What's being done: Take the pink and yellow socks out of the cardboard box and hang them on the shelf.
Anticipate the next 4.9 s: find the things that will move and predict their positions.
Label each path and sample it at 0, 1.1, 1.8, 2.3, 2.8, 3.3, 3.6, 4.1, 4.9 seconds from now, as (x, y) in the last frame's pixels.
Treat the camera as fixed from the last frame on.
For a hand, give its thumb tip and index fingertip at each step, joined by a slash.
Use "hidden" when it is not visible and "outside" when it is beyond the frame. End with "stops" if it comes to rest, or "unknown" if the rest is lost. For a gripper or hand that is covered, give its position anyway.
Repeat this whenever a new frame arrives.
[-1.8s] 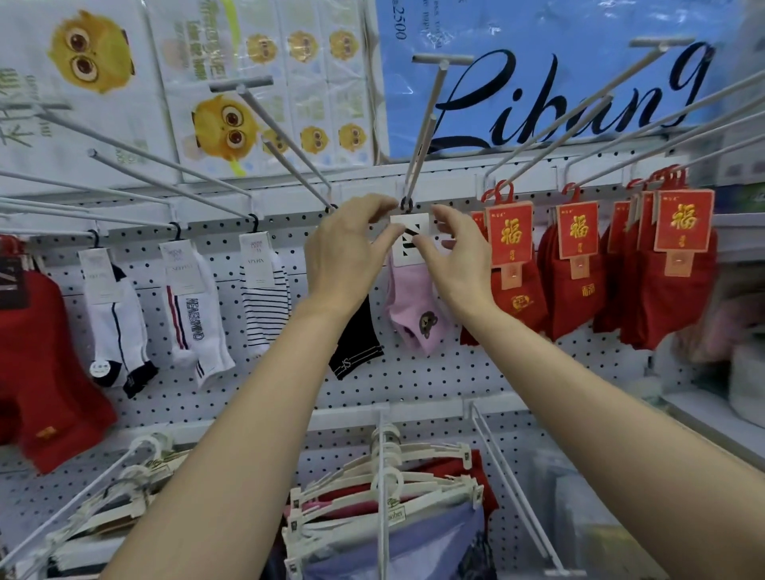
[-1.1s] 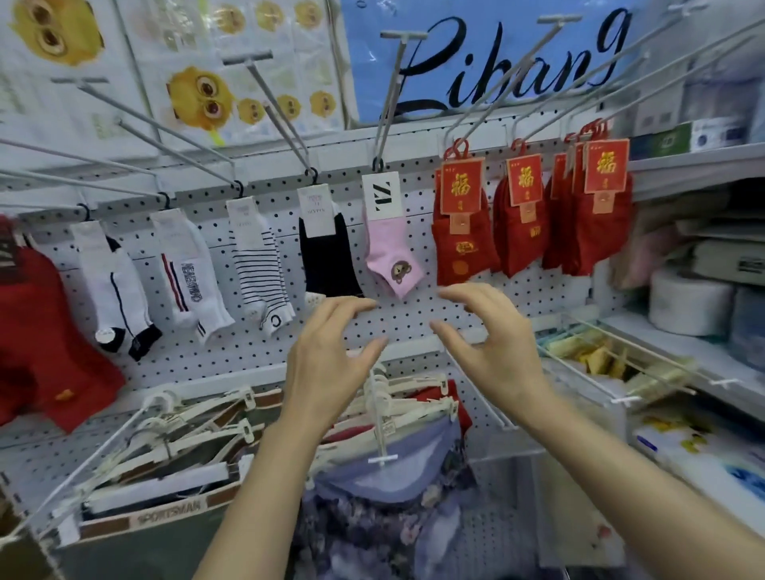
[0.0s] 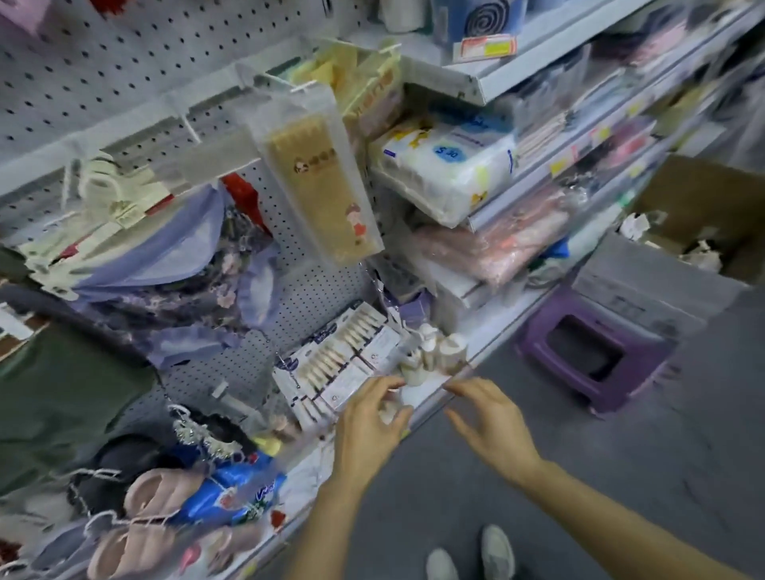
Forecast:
yellow bear sock: hidden (727, 226) (697, 248) (669, 237) (662, 226) (676, 196) (697, 176) (722, 148) (538, 179)
pink bear sock: hidden hidden (694, 267) (678, 270) (668, 268) (701, 217) (720, 194) outside (550, 181)
left hand: (408, 407)/(408, 384) (647, 272)/(658, 262) (694, 258)/(683, 261) (667, 232)/(661, 238) (658, 217)/(656, 220) (675, 187)/(673, 192) (696, 168)/(693, 167) (705, 133)/(695, 126) (472, 165)/(467, 144)
right hand: (447, 409)/(445, 390) (702, 320)/(710, 307) (712, 251)/(716, 235) (698, 261)/(711, 269) (683, 250)/(683, 260) (705, 193)/(707, 203) (726, 188)/(738, 182) outside (557, 159)/(566, 104)

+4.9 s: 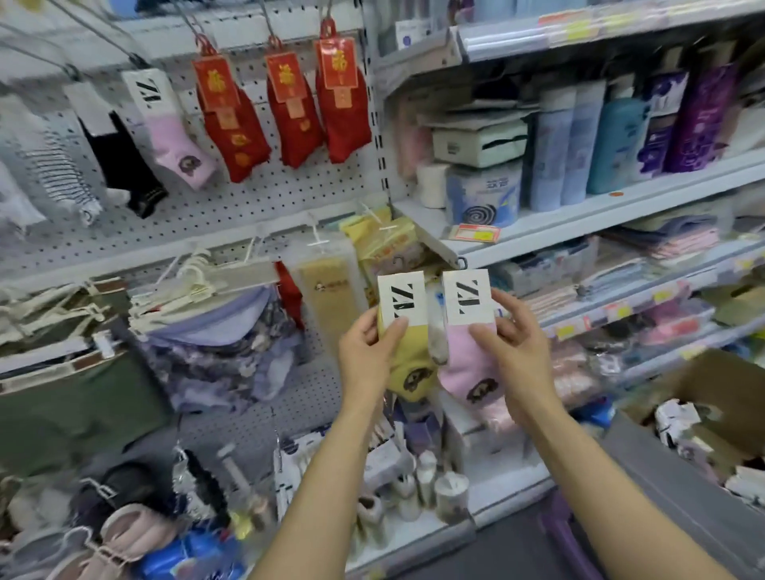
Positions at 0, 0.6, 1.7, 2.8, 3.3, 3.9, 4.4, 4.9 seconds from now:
yellow bear sock: (409, 347) (221, 302) (71, 95) outside outside outside hidden hidden
pink bear sock: (470, 347) (313, 287) (219, 190) (162, 130) (163, 134) (153, 137) stops
left hand: (404, 321)/(400, 306) (232, 275)/(220, 259) (136, 78)/(137, 78) (94, 44)/(95, 28) (95, 43)/(94, 26) (116, 132)/(110, 115) (166, 273)/(170, 254) (253, 417)/(254, 396)
right hand: (474, 332)/(486, 293) (307, 267)/(313, 221) (203, 169)/(210, 122) (156, 104)/(154, 60) (158, 111)/(154, 73) (146, 132)/(152, 102) (202, 270)/(215, 247) (271, 419)/(290, 398)

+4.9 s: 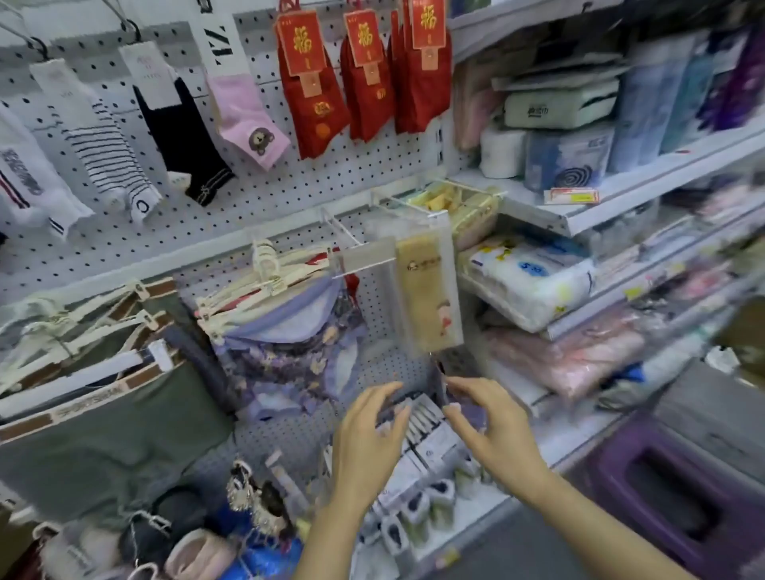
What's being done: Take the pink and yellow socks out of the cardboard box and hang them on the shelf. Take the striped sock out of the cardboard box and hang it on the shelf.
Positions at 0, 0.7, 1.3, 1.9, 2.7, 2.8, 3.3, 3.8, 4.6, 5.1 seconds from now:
white sock with black line and toe: hidden hidden (719, 365) (719, 365) (722, 356) (722, 363) outside outside (740, 382) (719, 387)
left hand: (409, 405)/(407, 382) outside/(570, 564) (729, 526)/(733, 514) (754, 354)/(764, 350) (726, 369)/(707, 348) (721, 372)/(704, 350) outside/(764, 339) (764, 312)/(758, 319) (726, 370)/(716, 371) outside
right hand: (446, 403)/(444, 380) outside outside outside outside outside outside outside outside outside

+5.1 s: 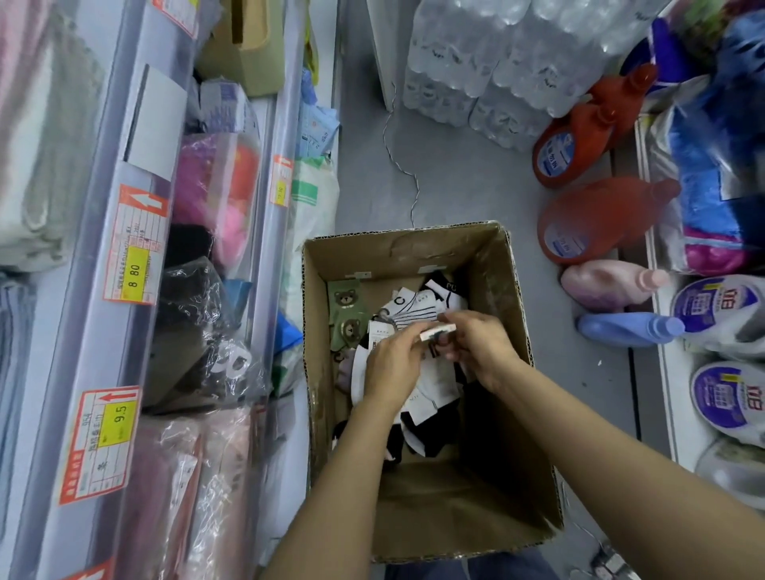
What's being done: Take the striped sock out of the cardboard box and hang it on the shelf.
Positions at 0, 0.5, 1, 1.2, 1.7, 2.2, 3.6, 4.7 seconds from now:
white sock with thin black stripes: (414, 313) (375, 303) (377, 317) (368, 322) (308, 424) outside hidden hidden
white sock with red and black bands: (447, 301) (431, 341) (432, 346) (433, 344) (430, 469) outside hidden hidden
left hand: (422, 342)/(425, 325) (360, 308)/(358, 300) (363, 317)/(363, 311) (354, 321)/(355, 332) (276, 413)/(280, 397) outside unknown
right hand: (443, 317)/(435, 320) (438, 391)/(464, 365) (455, 373)/(446, 334) (451, 347)/(429, 346) (417, 370)/(413, 372) outside unknown

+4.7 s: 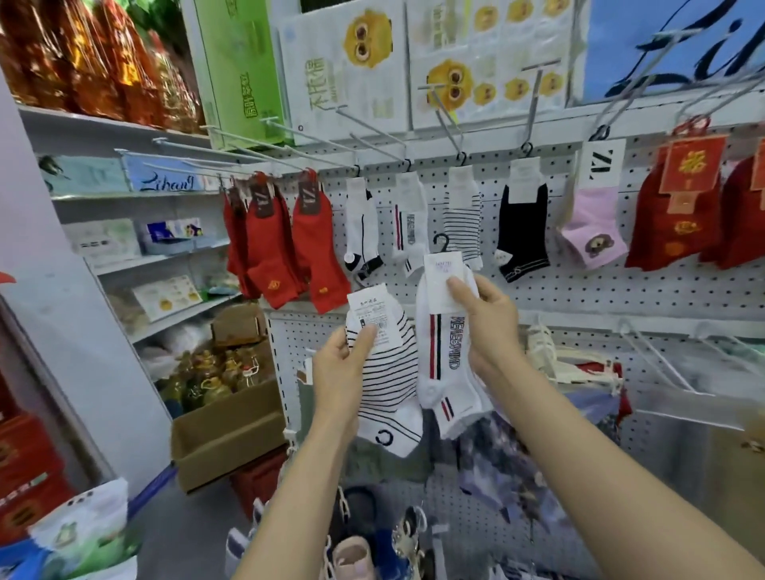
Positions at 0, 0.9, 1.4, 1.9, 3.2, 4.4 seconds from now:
white sock with thin black stripes: (385, 377) (322, 282) (333, 281) (432, 244) (446, 223) (436, 228)
white sock with red and black bands: (451, 349) (393, 220) (386, 222) stops
left hand: (373, 325)/(378, 321) (321, 251)/(327, 247) (336, 247)/(341, 248) (442, 238)/(440, 229) (443, 142)/(449, 129) (453, 392)/(460, 369)
right hand: (450, 284)/(449, 274) (401, 180)/(412, 158) (401, 199)/(409, 185) (428, 225)/(436, 222) (463, 186)/(474, 165) (487, 395)/(503, 378)

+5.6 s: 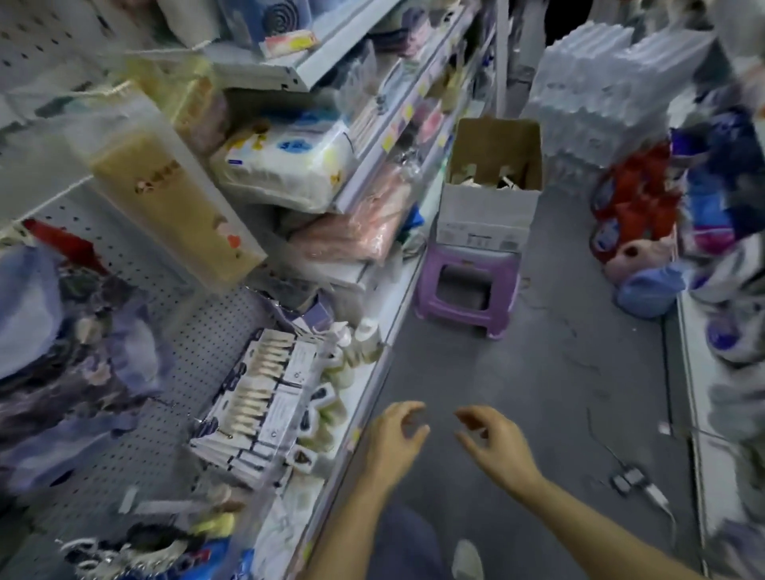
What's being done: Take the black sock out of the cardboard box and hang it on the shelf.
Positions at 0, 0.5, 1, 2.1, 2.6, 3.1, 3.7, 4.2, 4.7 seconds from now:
black sock with white label: hidden hidden (501, 161) (490, 200) (490, 222) (493, 168) (478, 185) (489, 189) (490, 200)
left hand: (429, 428)/(427, 409) (444, 313)/(449, 298) (465, 185)/(472, 178) (469, 186)/(460, 182) (463, 188)/(454, 193) (465, 175)/(457, 179) (466, 176)/(460, 180) stops
right hand: (456, 434)/(456, 420) (481, 314)/(482, 307) (511, 186)/(509, 182) (500, 203)/(500, 206) (480, 220)/(498, 218) (497, 167)/(496, 169) (482, 191)/(480, 179) (483, 203)/(479, 206) (484, 204)/(504, 202)

